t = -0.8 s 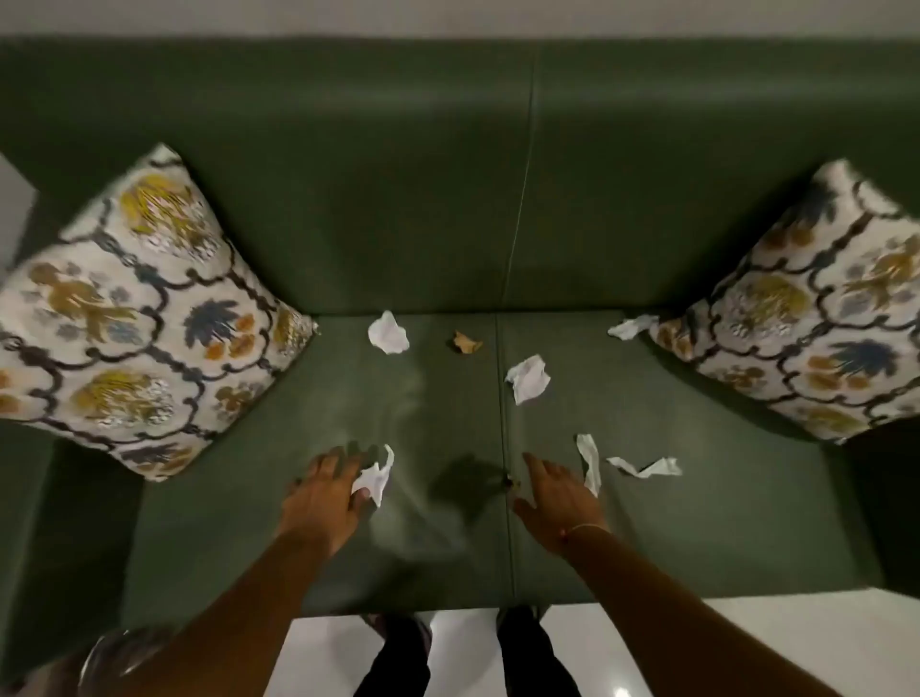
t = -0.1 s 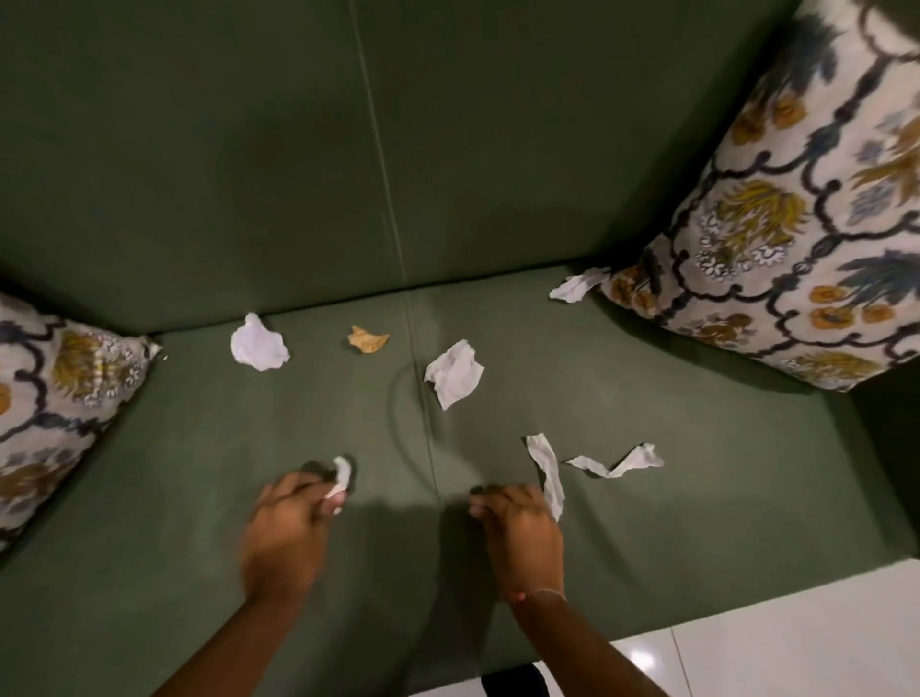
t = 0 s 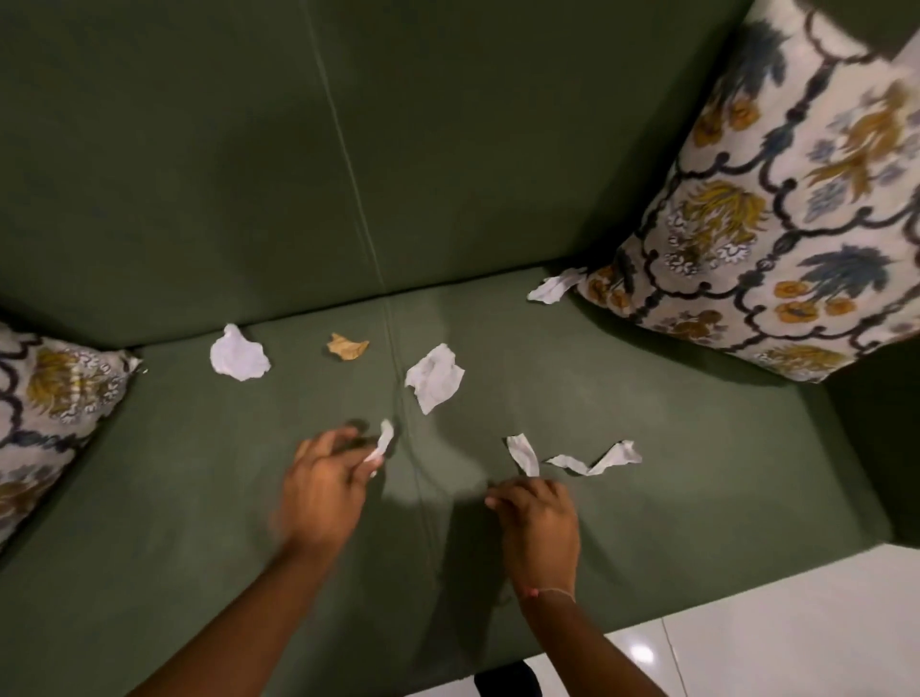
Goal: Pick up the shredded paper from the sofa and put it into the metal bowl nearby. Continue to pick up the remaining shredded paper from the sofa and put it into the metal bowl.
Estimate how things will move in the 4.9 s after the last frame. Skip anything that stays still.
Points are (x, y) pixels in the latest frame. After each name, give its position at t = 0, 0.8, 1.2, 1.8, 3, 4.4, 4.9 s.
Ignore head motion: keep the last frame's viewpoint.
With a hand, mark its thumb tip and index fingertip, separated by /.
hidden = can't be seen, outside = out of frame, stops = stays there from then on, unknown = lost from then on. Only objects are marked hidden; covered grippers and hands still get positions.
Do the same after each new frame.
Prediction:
white paper scrap with thin tail: (381, 443) (413, 451) (132, 666) outside hidden hidden hidden
crumpled white paper piece: (434, 377) (404, 469) outside outside hidden hidden hidden
short white paper strip: (523, 456) (493, 470) (234, 609) outside hidden hidden hidden
twisted white paper strip: (597, 463) (597, 463) (597, 463) (597, 463) (597, 463) (506, 312) (311, 469)
small white paper scrap: (555, 286) (555, 286) (555, 286) (555, 286) (555, 286) (532, 304) (343, 510)
rounded white paper piece: (239, 355) (239, 355) (239, 355) (239, 355) (239, 355) (256, 350) (144, 569)
tan crumpled scrap: (346, 346) (346, 346) (346, 346) (346, 346) (346, 346) (283, 352) (168, 545)
left hand: (373, 461)/(374, 454) (396, 463)/(407, 451) outside/(122, 677) outside (297, 496)/(299, 466) (280, 362)/(272, 361) (177, 554)/(164, 545)
right hand: (493, 503)/(490, 499) (491, 494)/(490, 486) (236, 638)/(235, 623) outside (475, 493)/(471, 466) (541, 316)/(530, 305) (317, 504)/(313, 495)

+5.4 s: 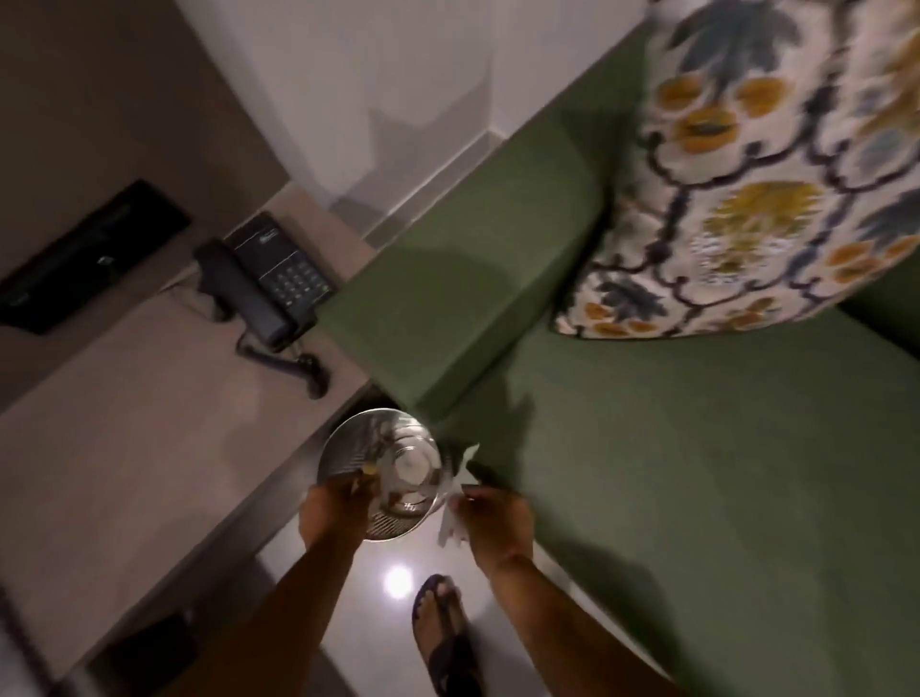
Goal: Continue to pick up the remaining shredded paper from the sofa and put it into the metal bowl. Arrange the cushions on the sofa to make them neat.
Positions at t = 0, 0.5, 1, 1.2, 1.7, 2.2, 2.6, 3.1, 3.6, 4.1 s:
twisted white paper strip: (464, 469) (388, 473) hidden hidden hidden hidden hidden hidden hidden hidden
small white paper scrap: (451, 520) (377, 485) hidden hidden hidden hidden hidden hidden hidden hidden
floral patterned cushion: (769, 180) (769, 180) (769, 180) (753, 180) (705, 192) (861, 279) (764, 261) stops
left hand: (377, 474)/(370, 497) (360, 488)/(350, 484) (567, 423)/(524, 386) (685, 312)/(589, 257) (731, 274)/(687, 211) (874, 293)/(860, 242) outside outside outside outside
right hand: (456, 495)/(449, 505) (392, 478)/(400, 472) (632, 437)/(639, 408) (837, 326)/(896, 273) (898, 268)/outside outside outside outside outside outside

